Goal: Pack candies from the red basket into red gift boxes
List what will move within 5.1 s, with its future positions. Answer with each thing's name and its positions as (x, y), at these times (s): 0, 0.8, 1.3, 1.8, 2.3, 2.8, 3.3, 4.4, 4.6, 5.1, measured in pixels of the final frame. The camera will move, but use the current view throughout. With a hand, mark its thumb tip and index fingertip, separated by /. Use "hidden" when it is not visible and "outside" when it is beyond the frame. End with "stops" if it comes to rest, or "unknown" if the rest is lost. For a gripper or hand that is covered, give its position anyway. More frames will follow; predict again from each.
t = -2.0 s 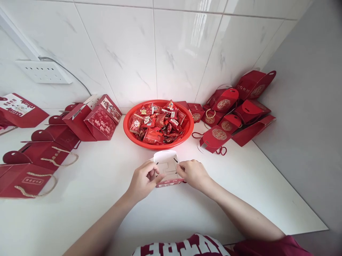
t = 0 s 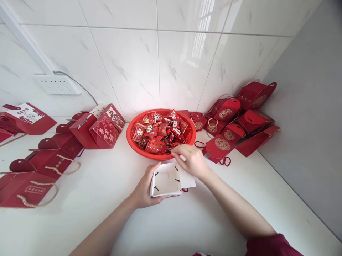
red and white wrapped candy: hidden hidden hidden hidden hidden hidden hidden (145, 134) (143, 138) (158, 127)
left hand: (164, 197)/(160, 164) (162, 203)/(154, 162) (161, 206)/(155, 165) (163, 203)/(157, 164) (163, 201)/(158, 163) (162, 201)/(157, 163) (160, 203)/(158, 163) (147, 144)/(148, 139) (141, 139)/(144, 134) (158, 127)/(153, 122)
right hand: (175, 154)/(172, 154) (178, 144)/(176, 143) (179, 138)/(173, 139) (179, 133)/(174, 130) (173, 151)/(167, 150) (165, 139)/(169, 141) (173, 128)/(172, 129) (172, 140)/(169, 139) (172, 138)/(169, 137) (161, 132)/(163, 136)

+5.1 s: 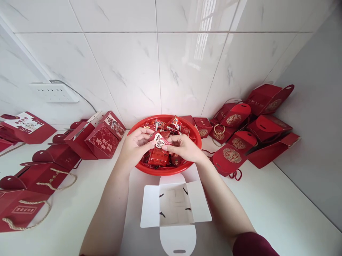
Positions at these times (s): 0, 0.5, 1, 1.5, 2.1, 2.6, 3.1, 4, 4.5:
red and white wrapped candy: (159, 141) (161, 140) (168, 157) (166, 212) stops
pinkish red candy packet with white label: hidden hidden hidden (144, 150) (146, 148) (170, 152) (174, 173) hidden hidden
left hand: (159, 140)/(154, 133) (164, 145)/(164, 141) (146, 143)/(146, 139) (140, 156)/(148, 153) (149, 148)/(147, 149) (144, 138)/(144, 139) (150, 146)/(150, 147) (151, 166)/(149, 166) (159, 148)/(158, 154)
right hand: (163, 146)/(165, 150) (165, 149)/(172, 150) (171, 161)/(165, 157) (169, 197)/(173, 203) (172, 161)/(167, 157) (177, 154)/(174, 152) (185, 173)/(181, 177) (187, 153)/(183, 158) (172, 157)/(165, 151)

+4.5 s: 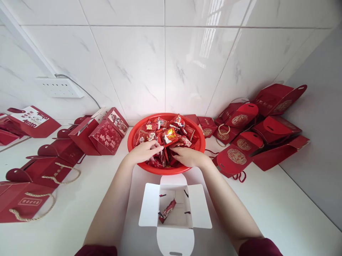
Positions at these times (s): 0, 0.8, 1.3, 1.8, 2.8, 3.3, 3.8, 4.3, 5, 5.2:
red candy packet with dark label: hidden hidden hidden hidden hidden (166, 148) (176, 149) (179, 152) (177, 205) (180, 208)
left hand: (163, 147)/(161, 152) (155, 153)/(153, 158) (156, 156)/(153, 161) (156, 155)/(153, 161) (159, 151)/(154, 158) (155, 141)/(155, 148) (173, 162)/(172, 165) (172, 160)/(169, 165) (163, 155)/(161, 160) (162, 154)/(160, 158)
right hand: (175, 156)/(168, 149) (165, 167)/(161, 172) unknown

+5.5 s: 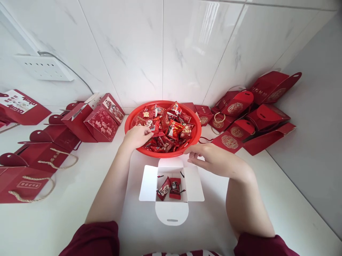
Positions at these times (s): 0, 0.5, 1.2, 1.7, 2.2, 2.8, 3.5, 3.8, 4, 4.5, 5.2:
left hand: (153, 133)/(150, 137) (152, 134)/(150, 137) (152, 134)/(150, 138) (153, 135)/(150, 138) (153, 135)/(150, 138) (151, 134)/(149, 137) (139, 127)/(140, 123) (134, 127)/(137, 119) (134, 128)/(138, 120) (136, 128)/(140, 123) (148, 121)/(153, 122)
right hand: (192, 159)/(187, 160) (181, 141)/(178, 145) (172, 149)/(170, 143) (176, 146)/(167, 146) (172, 146)/(169, 149) (171, 152)/(157, 148) (153, 122)/(147, 125) (139, 136)/(139, 129) (141, 144)/(143, 140) (153, 130)/(154, 136) (162, 117)/(161, 124)

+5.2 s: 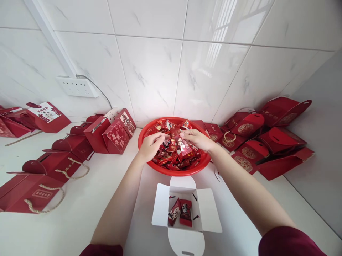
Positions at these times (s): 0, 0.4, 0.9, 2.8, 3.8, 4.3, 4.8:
red gift box with white interior and cord handles: (184, 208) (184, 208) (184, 208) (188, 212) (193, 224) (190, 216) (191, 213)
red candy packet with dark label: (186, 212) (186, 212) (186, 212) hidden (191, 218) hidden hidden
red and gold wrapped candy: (166, 139) (170, 144) (182, 160) hidden (187, 209) hidden hidden
dark red patterned candy packet: (184, 145) (186, 139) (206, 149) (180, 214) (185, 225) hidden hidden
left hand: (164, 137)/(168, 137) (174, 145)/(171, 149) (184, 164)/(190, 159) (184, 241)/(185, 194) (179, 245)/(178, 205) (180, 243)/(182, 202) (181, 227)/(175, 190)
right hand: (180, 134)/(176, 140) (187, 130)/(182, 134) (208, 146)/(202, 144) (187, 205)/(184, 213) outside/(209, 204) (211, 255)/(195, 208) (200, 223)/(202, 187)

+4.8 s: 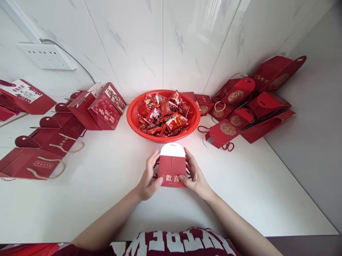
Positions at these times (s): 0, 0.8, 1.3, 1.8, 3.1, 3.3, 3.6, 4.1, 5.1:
red gift box with white interior and cord handles: (173, 169) (160, 180) (101, 181) hidden outside outside outside outside hidden
left hand: (163, 178)/(159, 153) (159, 185)/(158, 162) (103, 186)/(98, 168) unknown
right hand: (179, 175)/(183, 150) (165, 188)/(157, 172) (173, 186)/(166, 175) (172, 189)/(165, 180) (172, 190)/(164, 184) (173, 190)/(164, 186) (172, 188)/(163, 184) (196, 164)/(188, 159) (267, 117)/(265, 111)

